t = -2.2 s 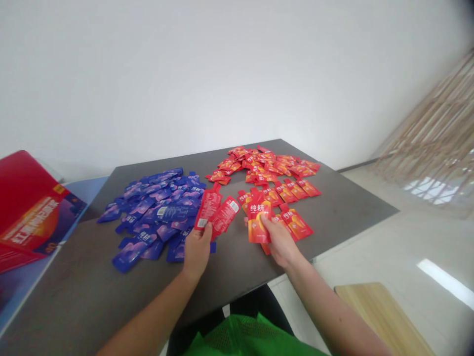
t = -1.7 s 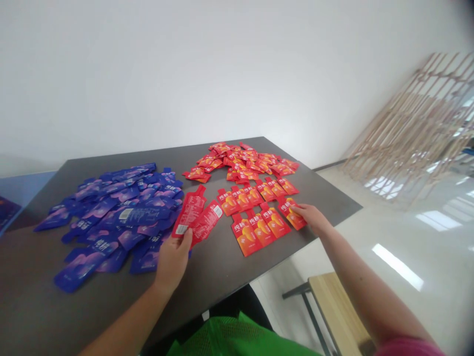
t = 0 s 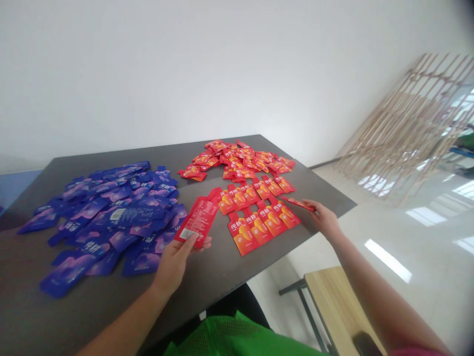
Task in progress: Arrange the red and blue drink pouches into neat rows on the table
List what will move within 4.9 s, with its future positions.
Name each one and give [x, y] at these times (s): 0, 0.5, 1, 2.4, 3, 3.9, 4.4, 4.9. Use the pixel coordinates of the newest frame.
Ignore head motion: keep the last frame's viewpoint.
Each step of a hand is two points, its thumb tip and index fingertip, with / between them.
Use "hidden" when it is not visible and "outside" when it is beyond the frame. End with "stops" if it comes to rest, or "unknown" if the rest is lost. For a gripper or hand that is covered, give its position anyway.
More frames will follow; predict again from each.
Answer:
red drink pouch: [199, 220] [201, 220] [219, 238] [309, 205] stops
left hand: [197, 236]/[205, 237] [199, 236]/[206, 238] [208, 252]/[215, 234] [211, 251]/[223, 245] [221, 186]/[226, 171] [239, 179]/[241, 171] [250, 168]/[249, 159] [244, 165]/[243, 159]
right hand: [308, 210]/[304, 204] [309, 213]/[300, 208] [231, 250]/[221, 238] [310, 195]/[310, 196] [312, 209]/[315, 204] stops

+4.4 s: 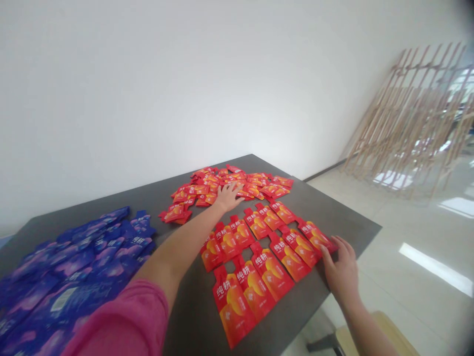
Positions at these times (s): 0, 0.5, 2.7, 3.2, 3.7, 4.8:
red drink pouch: hidden hidden [203, 219] [203, 219] hidden [217, 215]
left hand: [242, 197]/[240, 186] [237, 193]/[235, 185] [181, 208]/[169, 206] [186, 201]/[188, 203] unknown

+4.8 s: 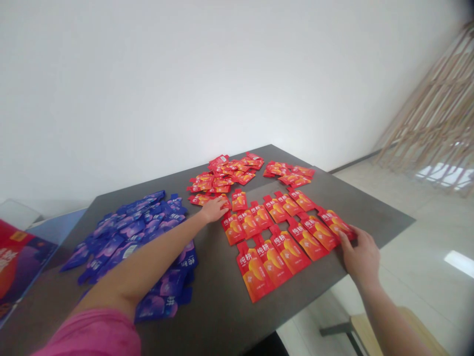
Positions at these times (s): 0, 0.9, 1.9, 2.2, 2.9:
red drink pouch: hidden [225, 183] [256, 194] [251, 194] [251, 194]
left hand: [227, 210]/[228, 206] [226, 192]/[227, 186] [250, 191]/[254, 188] [243, 197]/[247, 193] [210, 211]/[206, 208]

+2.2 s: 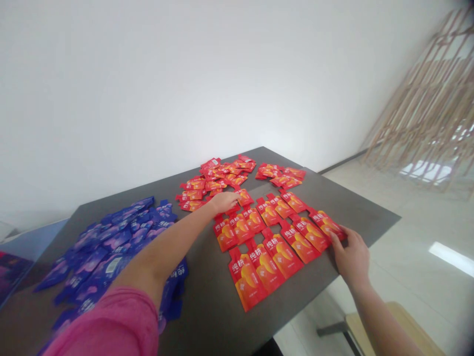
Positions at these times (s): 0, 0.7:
left hand: [236, 200]/[240, 197] [202, 216]/[199, 213]

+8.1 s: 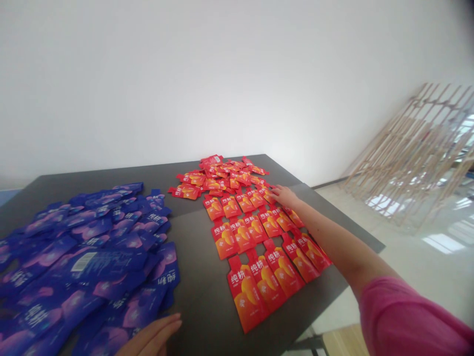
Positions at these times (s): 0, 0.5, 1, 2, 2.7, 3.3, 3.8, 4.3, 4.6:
red drink pouch: [184, 192] [184, 192] [184, 192] [184, 192] [190, 190] [217, 210] [227, 240] stops

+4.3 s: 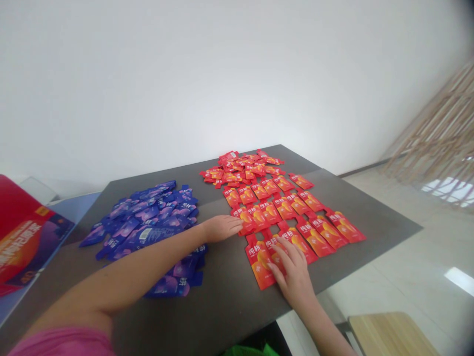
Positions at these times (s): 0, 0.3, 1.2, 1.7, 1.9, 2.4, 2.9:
red drink pouch: hidden [213, 176] [248, 195] [257, 216] stops
left hand: [234, 229]/[241, 229] [215, 192]/[220, 185] [239, 193]/[248, 189] [247, 219]/[255, 215] [244, 234]/[252, 227] [240, 230]/[249, 220] [226, 183]/[230, 173]
right hand: [271, 263]/[271, 247] [273, 265]/[272, 249] [275, 263]/[274, 248] [274, 260]/[274, 244] [266, 241]/[266, 224] [257, 245]/[260, 228] [268, 271]/[271, 255]

